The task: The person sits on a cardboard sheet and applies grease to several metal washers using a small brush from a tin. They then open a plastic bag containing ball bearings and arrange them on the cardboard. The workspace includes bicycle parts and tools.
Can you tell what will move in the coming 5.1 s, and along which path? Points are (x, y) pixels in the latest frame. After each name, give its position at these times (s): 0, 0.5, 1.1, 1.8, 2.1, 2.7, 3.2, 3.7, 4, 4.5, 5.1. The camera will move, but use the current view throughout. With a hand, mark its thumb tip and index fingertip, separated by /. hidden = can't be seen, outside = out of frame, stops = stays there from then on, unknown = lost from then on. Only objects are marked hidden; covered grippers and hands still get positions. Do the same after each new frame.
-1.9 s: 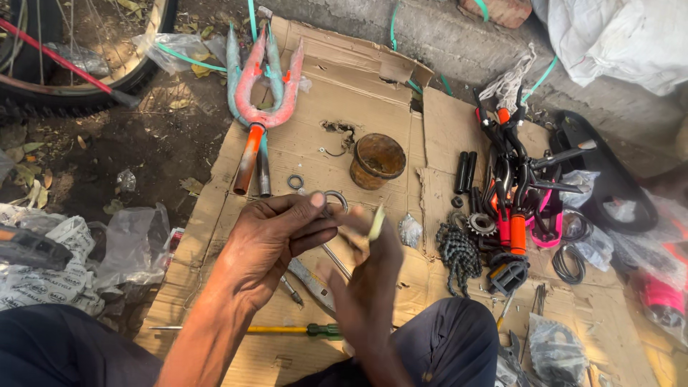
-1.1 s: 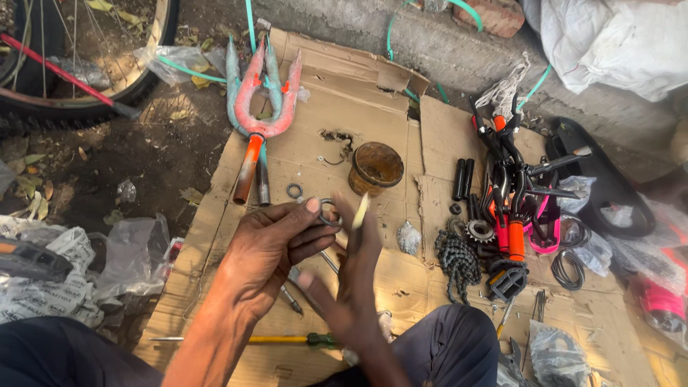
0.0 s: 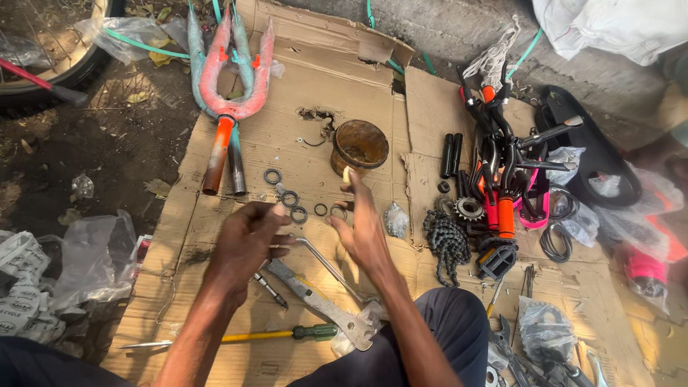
brown grease tin: (359, 148) (359, 148) (348, 153) (273, 200) (274, 199) (271, 198) (286, 209) (285, 205) (272, 199) (260, 198) (277, 202)
left hand: (280, 210)/(284, 213) (267, 211)/(270, 206) (259, 190)/(271, 194) (218, 164)/(237, 153) (226, 158)/(245, 156) (221, 157)/(241, 155) (242, 167)/(267, 172) (234, 165)/(251, 165) (219, 163)/(254, 166) (203, 169)/(251, 168) (215, 174)/(256, 178)
right hand: (328, 219)/(352, 170) (344, 186)/(402, 148) (336, 180)/(416, 118) (292, 309)/(348, 227) (328, 254)/(334, 195) (334, 264)/(335, 207) (346, 262)/(337, 218) (443, 231)/(361, 195) (395, 247)/(333, 211) (321, 251)/(318, 216) (386, 231)/(362, 181)

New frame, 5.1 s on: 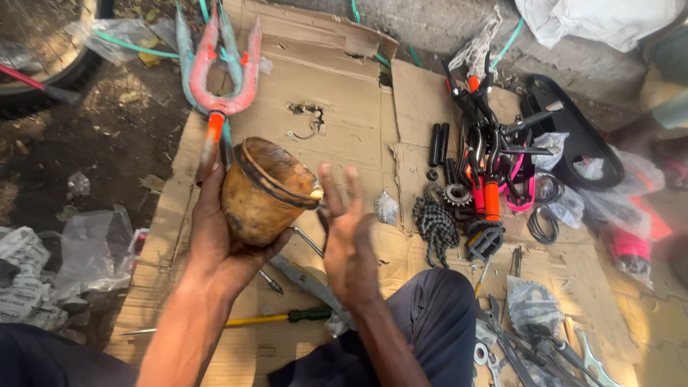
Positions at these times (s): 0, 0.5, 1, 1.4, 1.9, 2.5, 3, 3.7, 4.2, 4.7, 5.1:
brown grease tin: (269, 191) (314, 201) (357, 142) stops
small plastic bag of bearings: (387, 206) (387, 206) (387, 206) (396, 204) (284, 260) (223, 227) (250, 234) (283, 253) (283, 258) (278, 252) (276, 265)
flat grey steel wrench: (308, 284) (308, 284) (308, 284) (308, 284) (308, 284) (308, 284) (263, 317) (279, 314) stops
chrome offset ring spanner: (313, 246) (313, 246) (313, 246) (313, 246) (314, 246) (315, 245) (280, 295) stops
metal T-handle socket tool: (270, 282) (270, 282) (270, 282) (270, 282) (270, 282) (270, 282) (242, 339) (241, 354) stops
left hand: (207, 167)/(248, 171) (258, 183)/(301, 192) (253, 200)/(259, 203) (272, 195)/(274, 194) (276, 270)/(267, 249) (220, 212)/(216, 206) (249, 228)/(244, 204) (279, 247)/(282, 240) (279, 255)/(280, 246) (273, 247)/(268, 251) (277, 252)/(270, 260)
right hand: (374, 215)/(351, 170) (302, 233)/(359, 185) (354, 174)/(399, 141) (388, 194)/(388, 182) (288, 243)/(285, 226) (309, 252)/(317, 228) (284, 276)/(281, 261) (289, 252)/(291, 238) (288, 254)/(294, 241) (283, 258)/(288, 239) (287, 263)/(284, 238)

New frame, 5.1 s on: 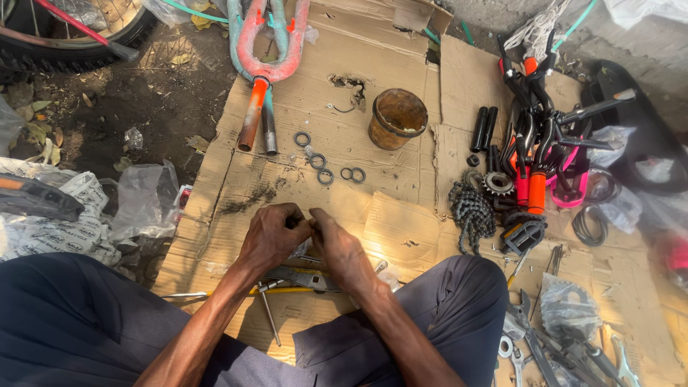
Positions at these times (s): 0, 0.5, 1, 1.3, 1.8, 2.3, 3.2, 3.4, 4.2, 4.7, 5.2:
small plastic bag of bearings: (308, 230) (316, 221) (320, 226) (312, 225) (307, 228) (318, 225) (318, 211) (317, 211) (308, 217) (312, 224) (337, 197)
left hand: (307, 223)/(300, 229) (314, 217)/(306, 220) (315, 215)/(307, 206) (310, 222)/(305, 226) (308, 216)/(298, 212) (312, 220)/(305, 216) (317, 213)/(311, 208) (313, 211)/(310, 203) (303, 205)/(308, 214) (308, 210)/(305, 212) (336, 219)/(331, 205)
right hand: (316, 234)/(316, 208) (320, 221)/(331, 207) (321, 226)/(330, 208) (318, 234)/(321, 221) (316, 227)/(331, 201) (317, 223)/(330, 204) (327, 210)/(341, 193) (319, 213)/(334, 202) (325, 212)/(347, 191) (329, 209)/(343, 191) (350, 190)/(365, 166)

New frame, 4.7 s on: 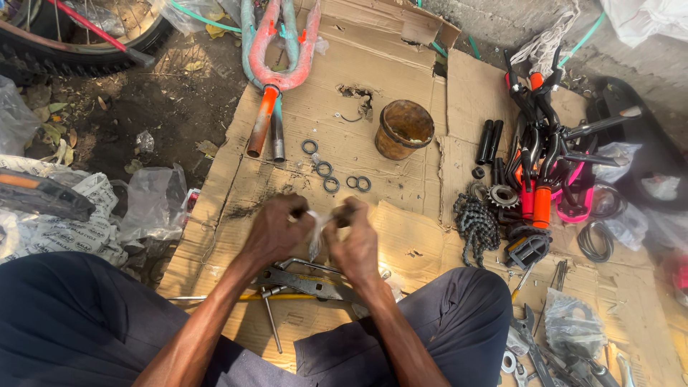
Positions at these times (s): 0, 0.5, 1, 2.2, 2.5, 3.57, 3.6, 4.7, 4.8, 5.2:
small plastic bag of bearings: (316, 231) (342, 205) (323, 207) (316, 212) (329, 217) (329, 203) (335, 204) (285, 225) (277, 222) (325, 235)
left hand: (313, 217)/(309, 218) (340, 226)/(335, 213) (317, 200)/(316, 204) (307, 215)/(302, 215) (319, 214)/(314, 216) (269, 164)/(268, 172) (255, 156)/(256, 167) (298, 196)/(316, 202) (283, 199)/(302, 201) (279, 181)/(333, 194)
right hand: (333, 216)/(348, 199) (355, 198)/(370, 175) (331, 217)/(336, 185) (331, 218)/(335, 219) (324, 220)/(326, 211) (350, 198)/(346, 197) (356, 197)/(350, 196) (403, 183)/(358, 177) (402, 172)/(363, 168) (328, 221)/(321, 219)

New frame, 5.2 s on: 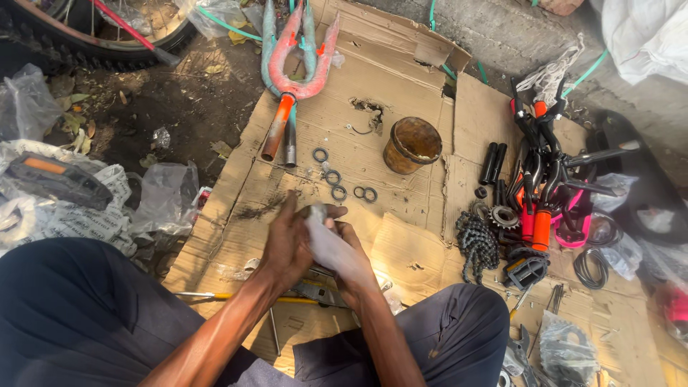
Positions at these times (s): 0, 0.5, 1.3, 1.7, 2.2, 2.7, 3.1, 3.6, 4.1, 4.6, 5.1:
small plastic bag of bearings: (328, 242) (337, 223) (343, 211) (345, 210) (335, 207) (342, 223) (347, 224) (355, 226) stops
left hand: (287, 185)/(339, 202) (285, 199)/(327, 188) (295, 180)/(312, 181) (297, 179)/(315, 182) (285, 177)/(308, 178) (313, 188)/(330, 194) (326, 195)/(343, 198) (340, 186)/(358, 192) (350, 193)/(367, 199) (340, 197)/(356, 205) (331, 193)/(347, 200)
right hand: (331, 229)/(325, 226) (354, 222)/(358, 218) (385, 211)/(378, 202) (396, 207)/(385, 202) (383, 205)/(371, 202) (363, 238)/(362, 231) (288, 209)/(283, 196) (15, 240)/outside outside outside outside

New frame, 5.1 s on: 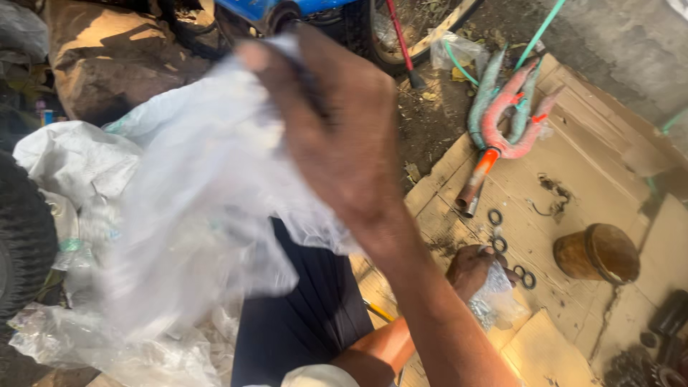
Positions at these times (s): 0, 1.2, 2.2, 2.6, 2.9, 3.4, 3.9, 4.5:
small plastic bag of bearings: (495, 298) (422, 166) (458, 268) (452, 258) (432, 246) (443, 242) (466, 244) (467, 229)
large crumpled clear plastic bag: (210, 199) (448, 254) (454, 268) stops
left hand: (481, 251)/(491, 264) (411, 110)/(422, 119) (433, 217)/(446, 227) (421, 229)/(426, 227) (416, 236)/(427, 220) (425, 237)/(428, 236) (458, 225)/(457, 220) (406, 215)/(405, 206)
right hand: (251, 45)/(268, 78) (388, 327)/(400, 297) (491, 282)/(482, 272) (482, 263)/(475, 264) (447, 251)/(446, 244) (467, 227)/(461, 223) (452, 247)/(451, 241) (465, 239)/(462, 233)

